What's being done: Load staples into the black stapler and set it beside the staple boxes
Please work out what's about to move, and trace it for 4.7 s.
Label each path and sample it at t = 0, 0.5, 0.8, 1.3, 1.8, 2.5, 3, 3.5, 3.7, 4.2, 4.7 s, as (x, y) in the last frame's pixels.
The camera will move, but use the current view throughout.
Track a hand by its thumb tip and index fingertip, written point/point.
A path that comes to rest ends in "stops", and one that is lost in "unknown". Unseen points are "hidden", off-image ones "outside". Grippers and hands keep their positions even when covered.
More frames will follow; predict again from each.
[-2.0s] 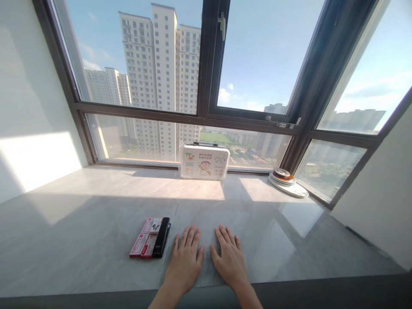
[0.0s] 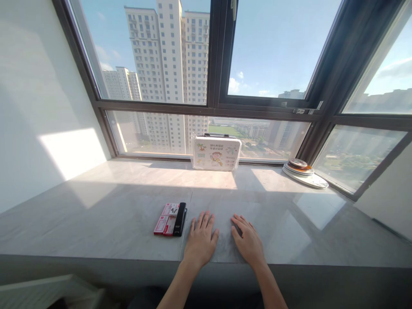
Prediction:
black stapler: (180, 219) (180, 219) (180, 219) (180, 219) (204, 216) (217, 212) stops
red and white staple box: (170, 227) (170, 227) (170, 227) (170, 227) (170, 227) (170, 227) (208, 238) (220, 232) (211, 232) (215, 232) (220, 238)
right hand: (235, 228)/(231, 218) (235, 229)/(231, 219) (235, 229)/(231, 219) (205, 219)/(208, 210) (205, 218)/(198, 208) (247, 205)/(235, 200) (217, 231)/(217, 240) (228, 226)/(229, 227) (218, 231)/(215, 231) (227, 233)/(228, 230) (218, 240)/(218, 229)

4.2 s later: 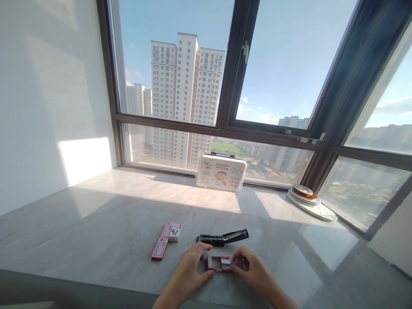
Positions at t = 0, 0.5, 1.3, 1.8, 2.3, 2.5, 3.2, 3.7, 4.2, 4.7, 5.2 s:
black stapler: (221, 240) (221, 240) (216, 244) (224, 247) (218, 246) (214, 246) (229, 258) (224, 255) stops
red and white staple box: (219, 264) (224, 272) (218, 266) (218, 266) (218, 266) (218, 266) (215, 266) (217, 266) (220, 269) stops
red and white staple box: (160, 249) (160, 249) (160, 249) (160, 249) (160, 249) (160, 249) (160, 249) (160, 249) (160, 249) (190, 263) (215, 262)
silver strip of staples: (226, 261) (222, 268) (210, 241) hidden hidden hidden hidden hidden hidden hidden hidden
left hand: (210, 269)/(211, 250) (205, 249)/(206, 246) (205, 255)/(204, 251) (208, 254)/(207, 249) (209, 256)/(207, 251) (206, 256)/(208, 246) (214, 277)/(218, 252) (217, 283)/(217, 249) (160, 257)/(166, 244) (194, 273)/(191, 256) (220, 282)/(220, 250)
right hand: (233, 267)/(234, 264) (224, 276)/(223, 261) (210, 247)/(209, 243) (239, 250)/(235, 251) (218, 244)/(220, 240) (215, 251)/(220, 244) (233, 255)/(230, 251) (228, 257)/(225, 252) (230, 257)/(228, 248) (228, 258)/(225, 253) (229, 258)/(225, 254)

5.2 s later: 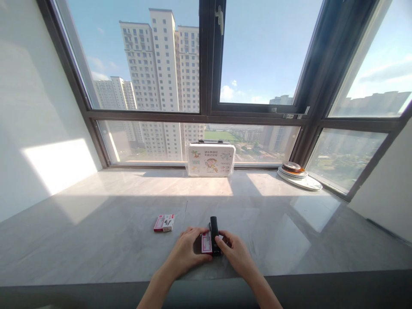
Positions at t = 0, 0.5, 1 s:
left hand: (211, 260)/(210, 232) (204, 245)/(205, 225) (157, 237)/(158, 227)

